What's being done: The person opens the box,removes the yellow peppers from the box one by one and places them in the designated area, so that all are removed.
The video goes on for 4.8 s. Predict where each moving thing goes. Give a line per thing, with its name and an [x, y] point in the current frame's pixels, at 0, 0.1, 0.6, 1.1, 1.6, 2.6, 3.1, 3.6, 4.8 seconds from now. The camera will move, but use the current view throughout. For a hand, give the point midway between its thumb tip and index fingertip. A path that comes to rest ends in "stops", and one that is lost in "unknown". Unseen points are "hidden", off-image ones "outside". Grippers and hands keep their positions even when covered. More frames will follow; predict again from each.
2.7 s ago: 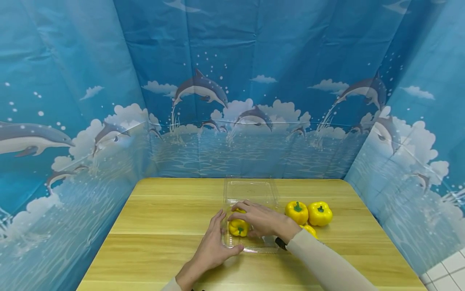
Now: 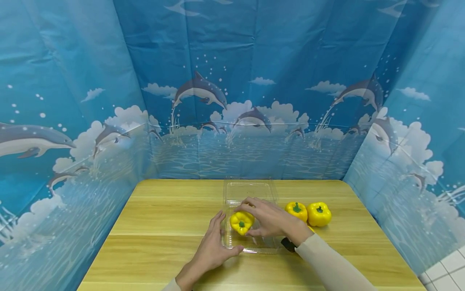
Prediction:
yellow bell pepper: [242, 221] [243, 221] [244, 220] [247, 219] [252, 218] [265, 214] [272, 213] [285, 211] [311, 212]
right hand: [247, 222] [247, 222] [249, 220] [250, 219] [255, 218] [268, 213] [276, 211] [290, 209] [315, 210]

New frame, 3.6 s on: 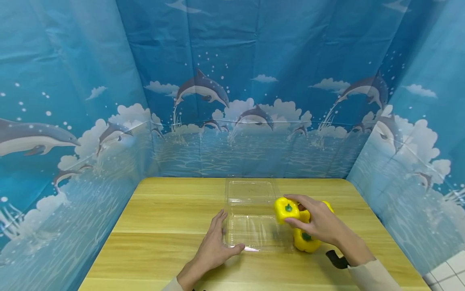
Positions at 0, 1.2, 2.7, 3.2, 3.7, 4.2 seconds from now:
yellow bell pepper: [287, 210] [313, 211] [332, 222] [334, 226] [333, 230] [332, 233]
right hand: [292, 208] [318, 209] [339, 217] [340, 222] [338, 226] [338, 230]

